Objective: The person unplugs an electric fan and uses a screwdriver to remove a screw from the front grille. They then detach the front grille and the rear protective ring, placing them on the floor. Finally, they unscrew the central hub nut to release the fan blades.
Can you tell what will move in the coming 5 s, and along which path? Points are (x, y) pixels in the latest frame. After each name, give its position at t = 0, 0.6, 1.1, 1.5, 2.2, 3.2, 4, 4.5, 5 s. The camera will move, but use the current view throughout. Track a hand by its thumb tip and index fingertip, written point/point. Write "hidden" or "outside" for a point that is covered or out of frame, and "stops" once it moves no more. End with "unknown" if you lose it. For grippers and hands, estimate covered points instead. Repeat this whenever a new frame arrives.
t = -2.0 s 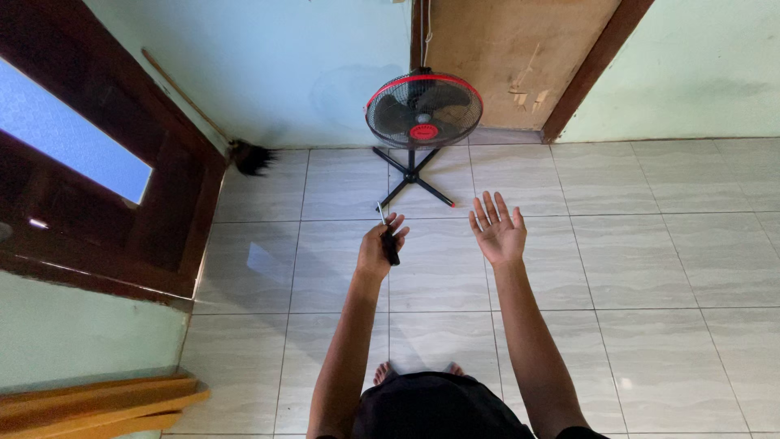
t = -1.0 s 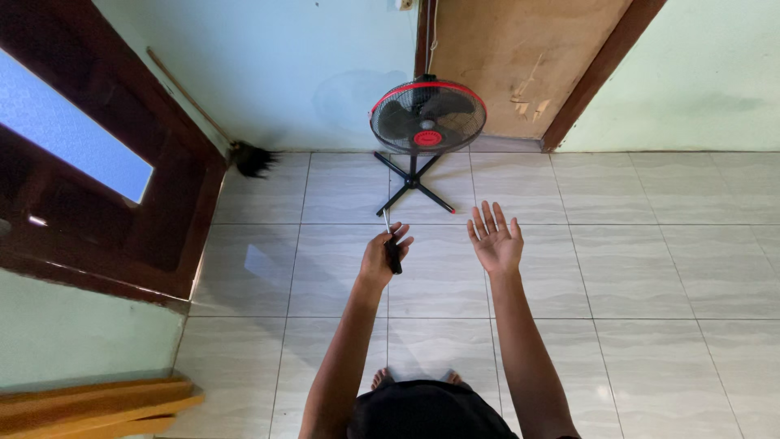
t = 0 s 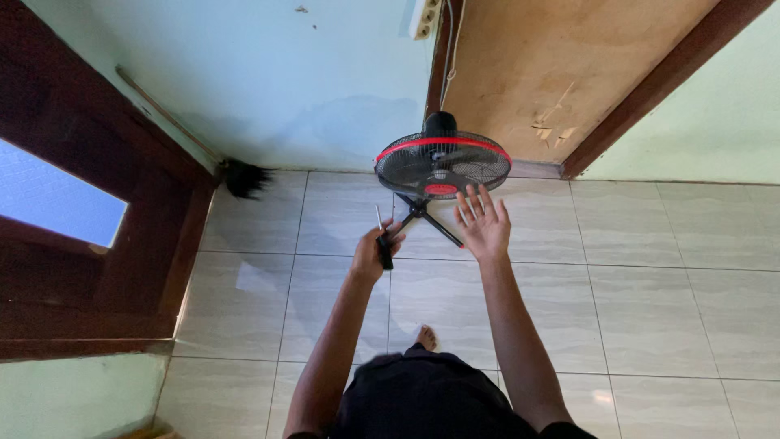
black-handled screwdriver: (384, 246) (401, 113) (406, 6) outside outside outside (405, 20) (398, 96) (421, 110)
grey fan plug with cord: hidden outside outside outside outside outside (434, 38) (441, 107) (441, 131)
left hand: (381, 230)/(390, 221) (398, 94)/(406, 95) outside outside outside outside (418, 21)/(419, 19) (407, 99)/(405, 99) (426, 112)/(426, 113)
right hand: (500, 200)/(481, 187) (484, 39)/(465, 36) outside outside outside outside (442, 29)/(443, 27) (455, 87)/(453, 85) (455, 114)/(451, 110)

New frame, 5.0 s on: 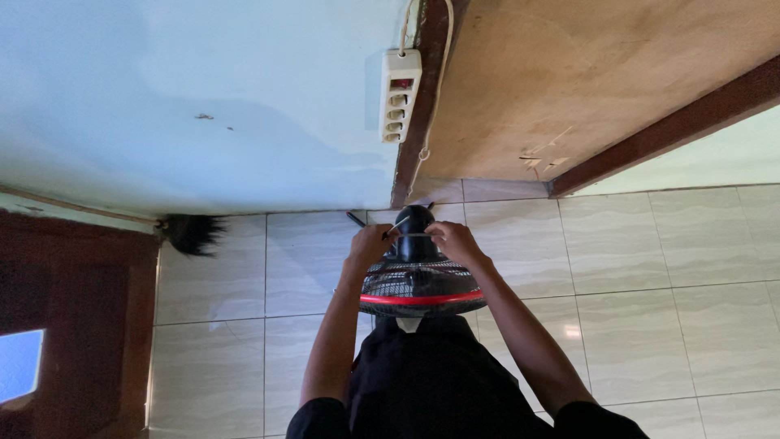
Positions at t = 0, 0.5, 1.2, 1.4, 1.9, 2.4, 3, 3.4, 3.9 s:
black-handled screwdriver: (389, 233) (396, 227) (428, 305) (414, 330) (366, 338) (383, 325) (392, 297) (372, 303) (369, 301)
grey fan plug with cord: (416, 235) (417, 243) (417, 254) (417, 254) (417, 254) (417, 254) (417, 254) hidden hidden
left hand: (396, 237)/(396, 234) (405, 225)/(406, 231) (405, 292)/(421, 288) (386, 326)/(400, 316) (344, 334)/(349, 326) (346, 318)/(352, 308) (362, 304)/(359, 293) (358, 305)/(357, 298) (355, 305)/(355, 298)
right hand: (433, 238)/(427, 231) (427, 240)/(427, 222) (435, 314)/(434, 303) (421, 339)/(422, 329) (375, 345)/(377, 332) (397, 340)/(393, 330) (400, 304)/(398, 292) (375, 304)/(378, 295) (373, 303)/(380, 295)

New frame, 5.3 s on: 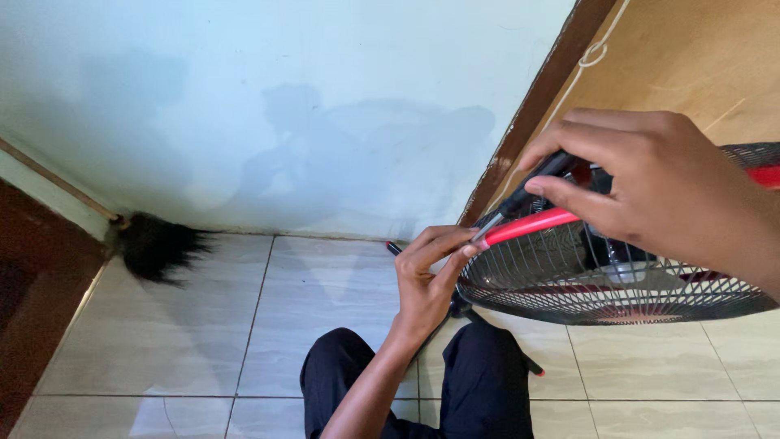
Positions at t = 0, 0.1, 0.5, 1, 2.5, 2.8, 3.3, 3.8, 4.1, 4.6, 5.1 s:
right hand: (538, 202)/(535, 165) (540, 200)/(537, 156) (544, 205)/(549, 160) (544, 210)/(544, 166) (556, 213)/(551, 165) (542, 208)/(526, 163) (536, 201)/(528, 161) (530, 202)/(512, 145) (541, 207)/(534, 159) (524, 199)/(510, 151) (515, 194)/(518, 157)

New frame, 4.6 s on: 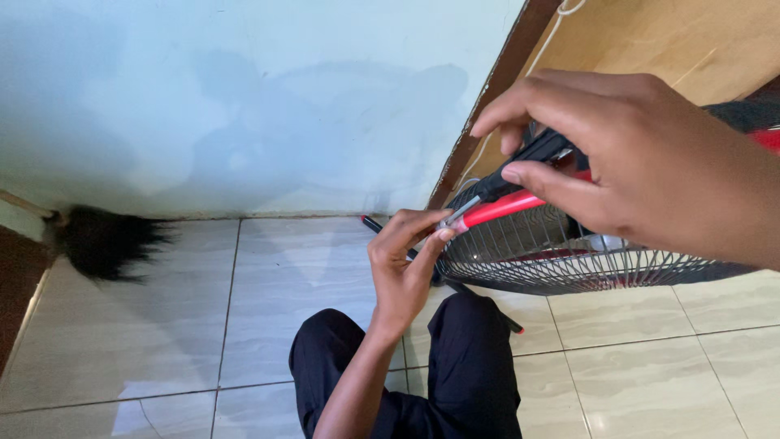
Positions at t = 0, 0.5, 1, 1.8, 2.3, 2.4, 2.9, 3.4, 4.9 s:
right hand: (511, 185)/(495, 128) (501, 178)/(505, 135) (518, 174)/(523, 141) (507, 182)/(499, 137) (522, 186)/(492, 147) (526, 179)/(516, 153) (525, 181)/(536, 145) (526, 187)/(503, 150) (515, 183)/(524, 147)

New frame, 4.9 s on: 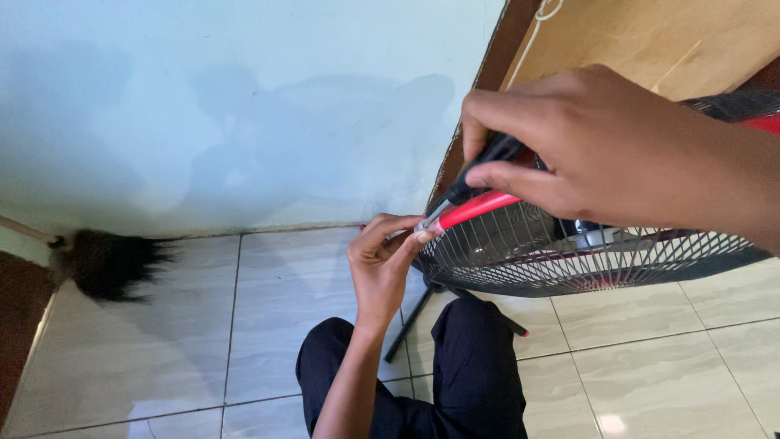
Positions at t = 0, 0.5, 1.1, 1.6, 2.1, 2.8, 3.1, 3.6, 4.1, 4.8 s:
black-handled screwdriver: (470, 180) (471, 182) (473, 184) (476, 180) (473, 178) (471, 180) (470, 182) (469, 172) (473, 169) (497, 151)
left hand: (425, 233)/(423, 219) (427, 233)/(425, 221) (427, 232)/(425, 218) (427, 231)/(425, 216) (425, 231)/(423, 217) (425, 227)/(414, 234) (424, 228)/(415, 226) (418, 227)/(418, 220) (416, 228)/(416, 221) (409, 227)/(407, 217)
right hand: (483, 187)/(490, 153) (491, 182)/(482, 140) (490, 189)/(483, 145) (491, 181)/(486, 138) (490, 181)/(475, 120) (473, 183)/(454, 119) (472, 185)/(457, 123) (477, 170)/(465, 116) (481, 172)/(476, 131) (511, 164)/(532, 123)

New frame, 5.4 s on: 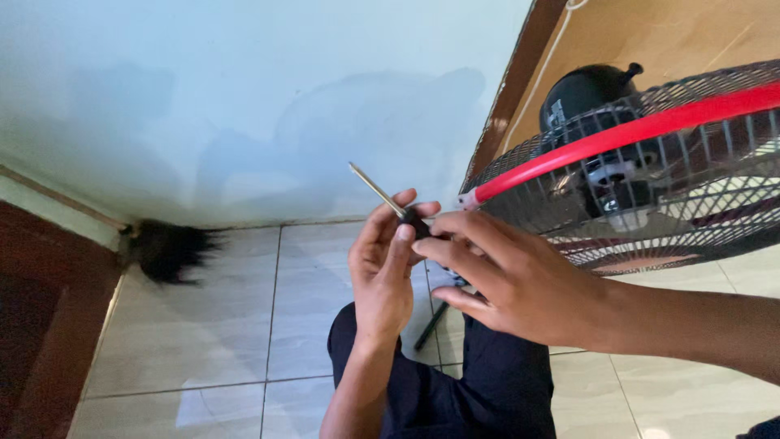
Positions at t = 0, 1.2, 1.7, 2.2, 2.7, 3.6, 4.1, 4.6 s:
black-handled screwdriver: (408, 217) (301, 348) (308, 347) (320, 331) (320, 331) (320, 331) (320, 331) hidden
left hand: (407, 228)/(408, 196) (304, 350)/(298, 341) (304, 347)/(305, 339) (332, 265)/(338, 258) (431, 273)/(440, 258) (619, 355)/(606, 314) (770, 309)/(775, 261) outside
right hand: (438, 304)/(424, 248) (300, 342)/(297, 351) (307, 334)/(304, 342) (351, 253)/(336, 260) (487, 255)/(446, 255) (753, 313)/(645, 312) outside outside

